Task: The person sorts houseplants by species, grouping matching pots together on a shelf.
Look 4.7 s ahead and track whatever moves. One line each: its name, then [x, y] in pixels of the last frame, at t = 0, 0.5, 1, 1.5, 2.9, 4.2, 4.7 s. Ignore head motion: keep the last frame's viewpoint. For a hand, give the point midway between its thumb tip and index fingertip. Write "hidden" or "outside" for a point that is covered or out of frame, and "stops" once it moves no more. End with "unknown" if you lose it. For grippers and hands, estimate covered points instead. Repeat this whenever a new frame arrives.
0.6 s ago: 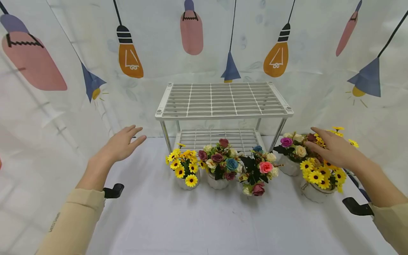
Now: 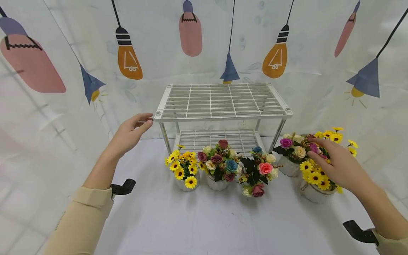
yellow sunflowers in white pot with twine: [319, 182] [319, 182] [319, 182] [319, 182] [324, 183] [330, 156] [321, 135]
left hand: [145, 118] [149, 111] stops
right hand: [307, 147] [306, 159] [304, 179] [303, 199] [318, 190] [322, 166] [311, 145]

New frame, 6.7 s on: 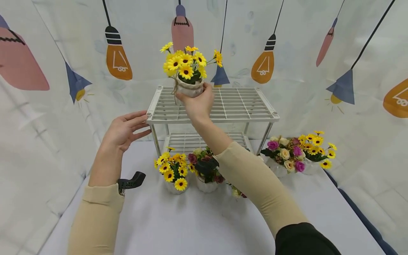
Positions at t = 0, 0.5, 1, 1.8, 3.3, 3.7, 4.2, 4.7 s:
yellow sunflowers in white pot with twine: [189, 74] [178, 76] [175, 75] [177, 79] stops
right hand: [181, 86] [172, 86] [172, 85] [204, 111] [307, 170] [313, 169] [315, 166] [316, 165]

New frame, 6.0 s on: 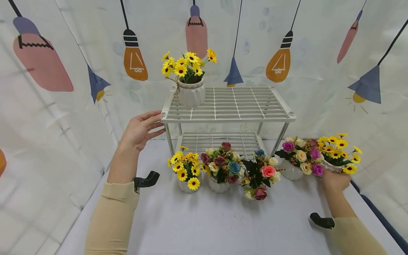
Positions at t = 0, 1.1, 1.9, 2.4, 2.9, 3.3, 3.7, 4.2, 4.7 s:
yellow sunflowers in white ribbed pot: [335, 157] [352, 128] [322, 91] [281, 81] [249, 78] [238, 75] [231, 74] [228, 76] [228, 76]
right hand: [332, 168] [345, 135] [313, 100] [275, 90] [246, 86] [231, 86] [223, 82] [221, 84] [234, 89]

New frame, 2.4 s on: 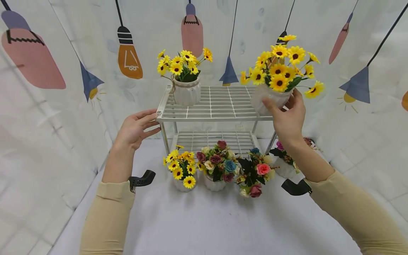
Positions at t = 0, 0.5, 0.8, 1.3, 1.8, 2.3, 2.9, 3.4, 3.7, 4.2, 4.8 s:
yellow sunflowers in white ribbed pot: [276, 81] [244, 77] [234, 75] [226, 73] [224, 75] stops
right hand: [270, 89] [241, 85] [227, 85] [218, 81] [217, 83] [230, 88] [265, 104] [290, 124] [304, 148] [308, 176] [291, 170]

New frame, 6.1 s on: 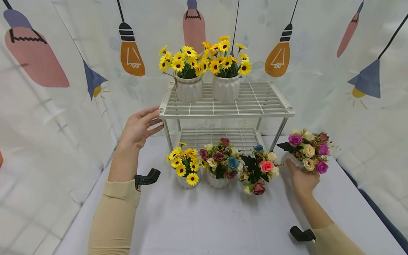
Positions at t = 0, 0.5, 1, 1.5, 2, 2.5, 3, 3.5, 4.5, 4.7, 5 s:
purple and cream roses in white pot: [305, 152] [320, 138] [338, 113] [321, 78] [281, 70] [268, 68] stops
right hand: [296, 157] [313, 142] [328, 117] [308, 83] [274, 76] [261, 73] [264, 76] [277, 88] [293, 155] [286, 163] [270, 174]

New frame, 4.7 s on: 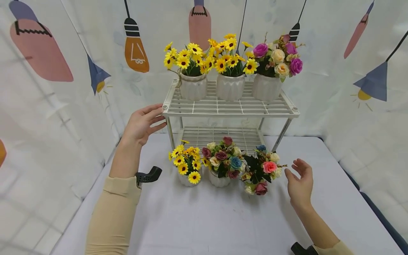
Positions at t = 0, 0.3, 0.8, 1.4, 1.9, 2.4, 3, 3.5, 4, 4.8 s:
coral and mixed roses in white pot: [261, 171] [261, 171] [261, 171] [262, 171] [268, 172] [264, 157] [260, 142] stops
right hand: [289, 165] [272, 175] [263, 177] [261, 176] [264, 176] unknown

